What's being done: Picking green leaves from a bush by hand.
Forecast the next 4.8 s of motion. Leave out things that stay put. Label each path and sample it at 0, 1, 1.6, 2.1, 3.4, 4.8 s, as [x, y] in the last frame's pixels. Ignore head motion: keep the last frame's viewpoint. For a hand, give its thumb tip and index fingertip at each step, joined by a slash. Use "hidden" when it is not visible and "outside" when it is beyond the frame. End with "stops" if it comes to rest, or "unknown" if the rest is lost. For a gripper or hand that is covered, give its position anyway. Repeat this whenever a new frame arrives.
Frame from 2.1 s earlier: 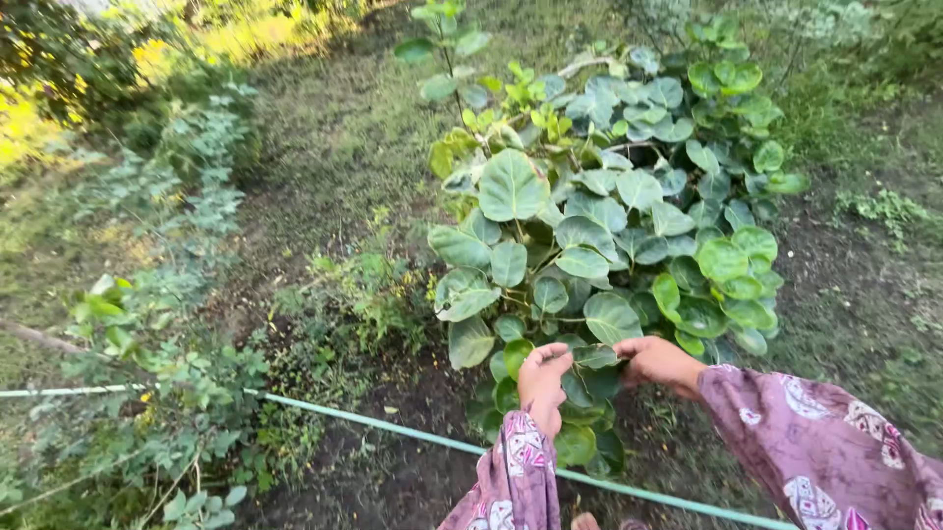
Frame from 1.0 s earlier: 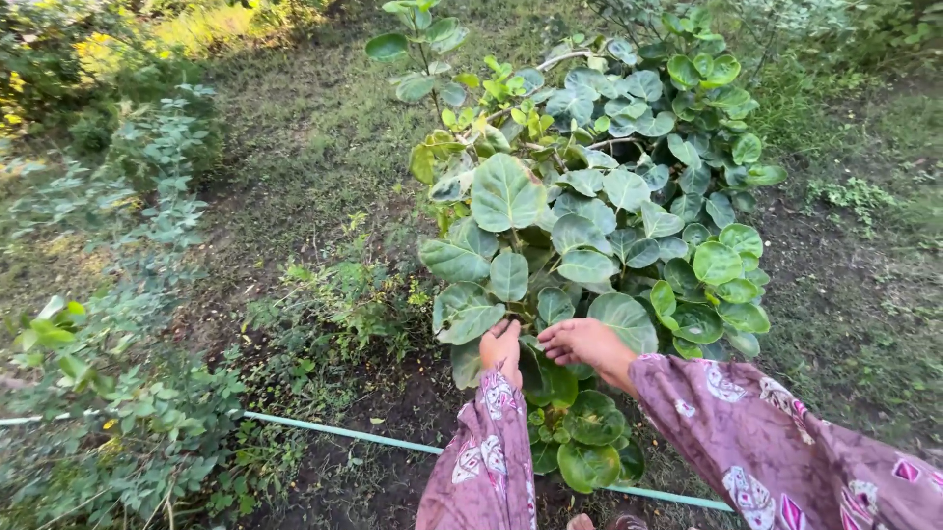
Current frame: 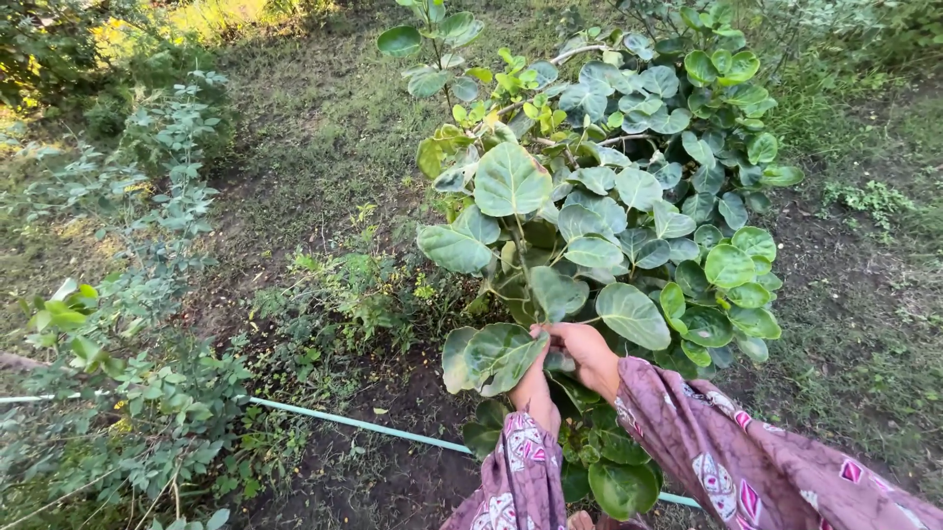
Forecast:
bunch of round green leaves: [501, 358] [511, 369] [611, 339] [700, 396] outside [855, 162]
left hand: [542, 341]/[531, 333] [555, 355]/[540, 348] [584, 368]/[589, 358] [643, 350]/[658, 352] [906, 361]/[822, 316] [832, 180]/[821, 178]
right hand: [541, 326]/[533, 328] [553, 345]/[558, 332] [657, 319]/[651, 314] [734, 348]/[719, 360] [932, 373]/[910, 351] [864, 168]/[852, 166]

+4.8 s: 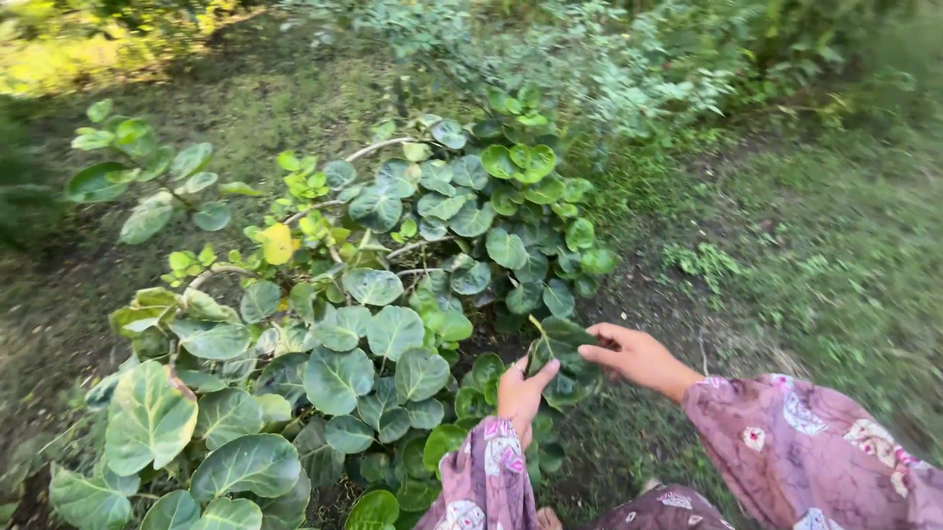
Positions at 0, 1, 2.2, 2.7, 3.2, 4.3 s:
bunch of round green leaves: [561, 358] [481, 271] [434, 253] [435, 281] [439, 286] [459, 233]
left hand: [556, 364]/[554, 354] [476, 274]/[469, 279] [429, 254]/[429, 258] [431, 283]/[429, 288] [434, 288]/[430, 293] [434, 245]/[447, 236]
right hand: [585, 353]/[582, 341] [538, 222]/[531, 231] [477, 267]/[482, 280] [471, 274]/[469, 282] [481, 274]/[473, 277] [449, 212]/[448, 205]

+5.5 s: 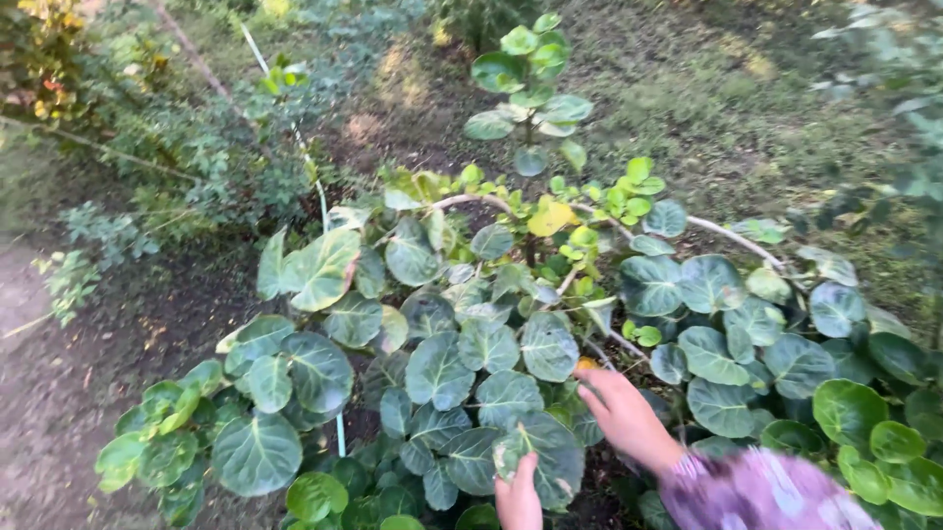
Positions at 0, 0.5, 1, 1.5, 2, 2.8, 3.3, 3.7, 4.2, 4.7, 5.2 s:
bunch of round green leaves: [539, 458] [497, 426] [487, 413] [491, 401] [493, 401] [540, 390] [536, 412] [590, 413] [660, 420] [715, 403] [724, 398]
left hand: [529, 454]/[526, 441] [489, 423]/[483, 410] [479, 410]/[478, 403] [482, 398]/[485, 393] [485, 398]/[485, 396] [528, 401]/[533, 392] [529, 408]/[547, 396] [572, 429]/[578, 410] [639, 424]/[642, 404] [697, 399]/[690, 384] [706, 398]/[701, 382]
right hand: [581, 394]/[578, 373] [534, 350]/[528, 330] [541, 359]/[542, 358] [545, 351]/[535, 352] [548, 381]/[547, 378] [541, 349]/[543, 338] [549, 381]/[545, 362] [616, 394]/[620, 359] [802, 365]/[809, 350] [796, 301]/[806, 285] [804, 302]/[805, 308]

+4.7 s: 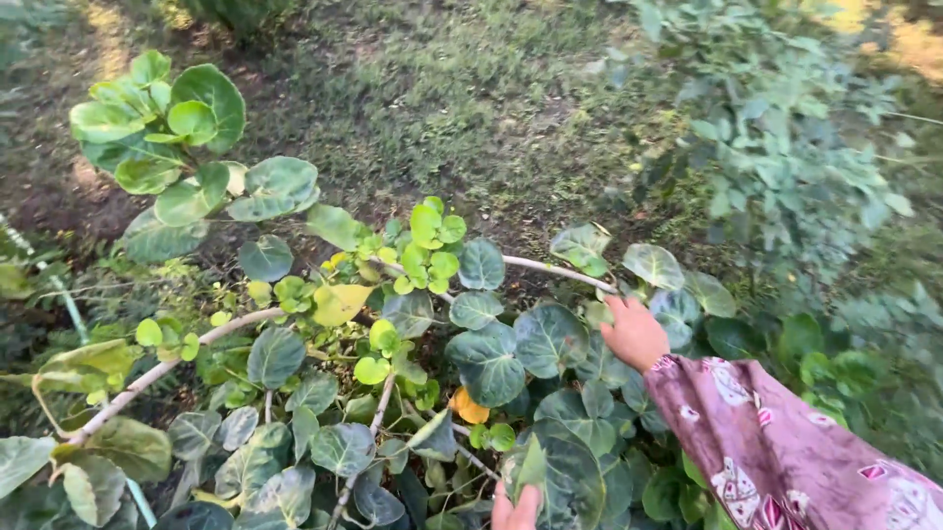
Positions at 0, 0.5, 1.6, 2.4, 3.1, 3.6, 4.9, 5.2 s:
bunch of round green leaves: [554, 477] [562, 464] [549, 451] [592, 463] [515, 471] [488, 502] outside outside
left hand: [533, 483]/[524, 458] [543, 475]/[536, 448] [530, 455]/[525, 437] [612, 473]/[570, 447] [513, 489]/[492, 474] [482, 521]/[466, 498] outside outside
right hand: [602, 325]/[608, 298] [611, 314]/[616, 314] [626, 366]/[617, 353] [617, 453]/[624, 457] outside [699, 469]/[705, 446] outside outside

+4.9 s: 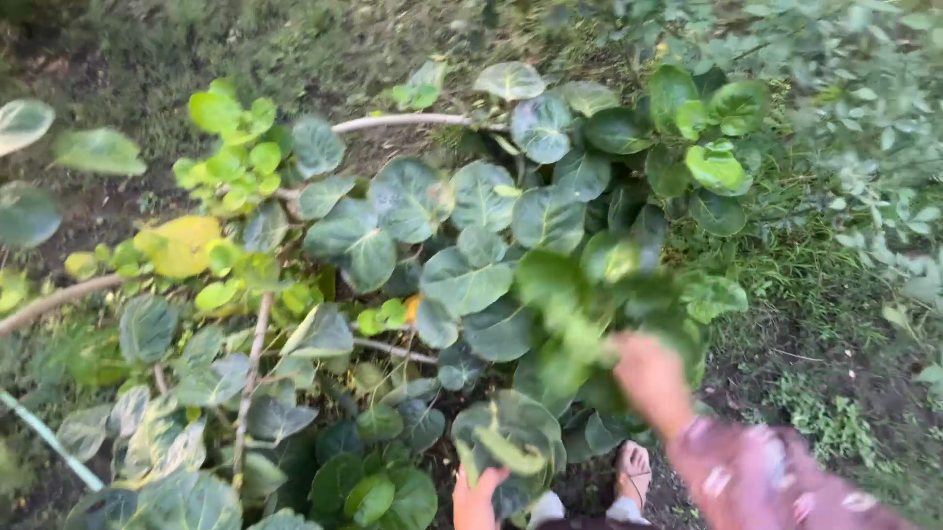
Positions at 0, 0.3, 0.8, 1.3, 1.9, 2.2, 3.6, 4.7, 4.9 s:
bunch of round green leaves: [507, 446] [506, 434] [532, 428] [519, 444] [511, 461] [484, 453] [475, 459] [421, 526] outside
left hand: [500, 469]/[488, 439] [516, 455]/[515, 431] [553, 423]/[543, 405] [514, 462]/[501, 445] [477, 489]/[465, 476] [440, 478]/[430, 466] [432, 478]/[417, 473] outside outside
right hand: [626, 354]/[612, 344] [588, 458]/[581, 448] [609, 485]/[588, 476] [699, 316]/[701, 306] [531, 391]/[529, 385] [520, 391]/[514, 381] [510, 391]/[497, 381] outside outside

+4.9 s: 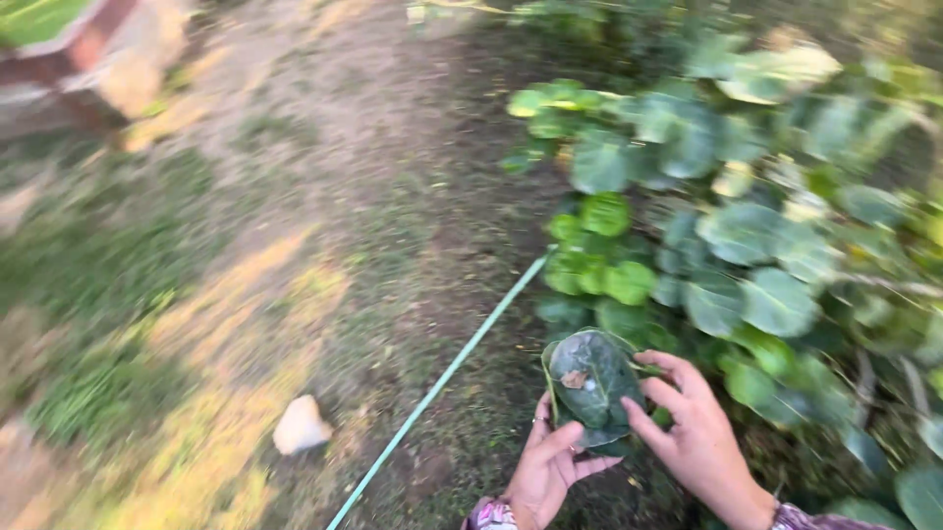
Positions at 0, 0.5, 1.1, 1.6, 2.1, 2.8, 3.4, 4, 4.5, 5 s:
bunch of round green leaves: [592, 389] [451, 386] [430, 399] [422, 378] [391, 367] [352, 363] [352, 363] [352, 363] hidden hidden
left hand: [575, 424]/[568, 383] [364, 420]/[356, 410] [331, 409]/[331, 401] [343, 366]/[341, 366] [322, 366]/[311, 377] [303, 341]/[307, 348] [413, 302]/[416, 300] [524, 300]/[527, 297] [561, 252]/[533, 245] [567, 275]/[567, 270]
right hand: [626, 408]/[639, 396] [384, 410]/[401, 346] [371, 368]/[366, 363] [363, 334]/[362, 328] [345, 331]/[363, 319] [343, 297]/[340, 300] [488, 319]/[480, 318] [657, 356]/[645, 348] [689, 349]/[680, 343] [631, 242]/[627, 229]

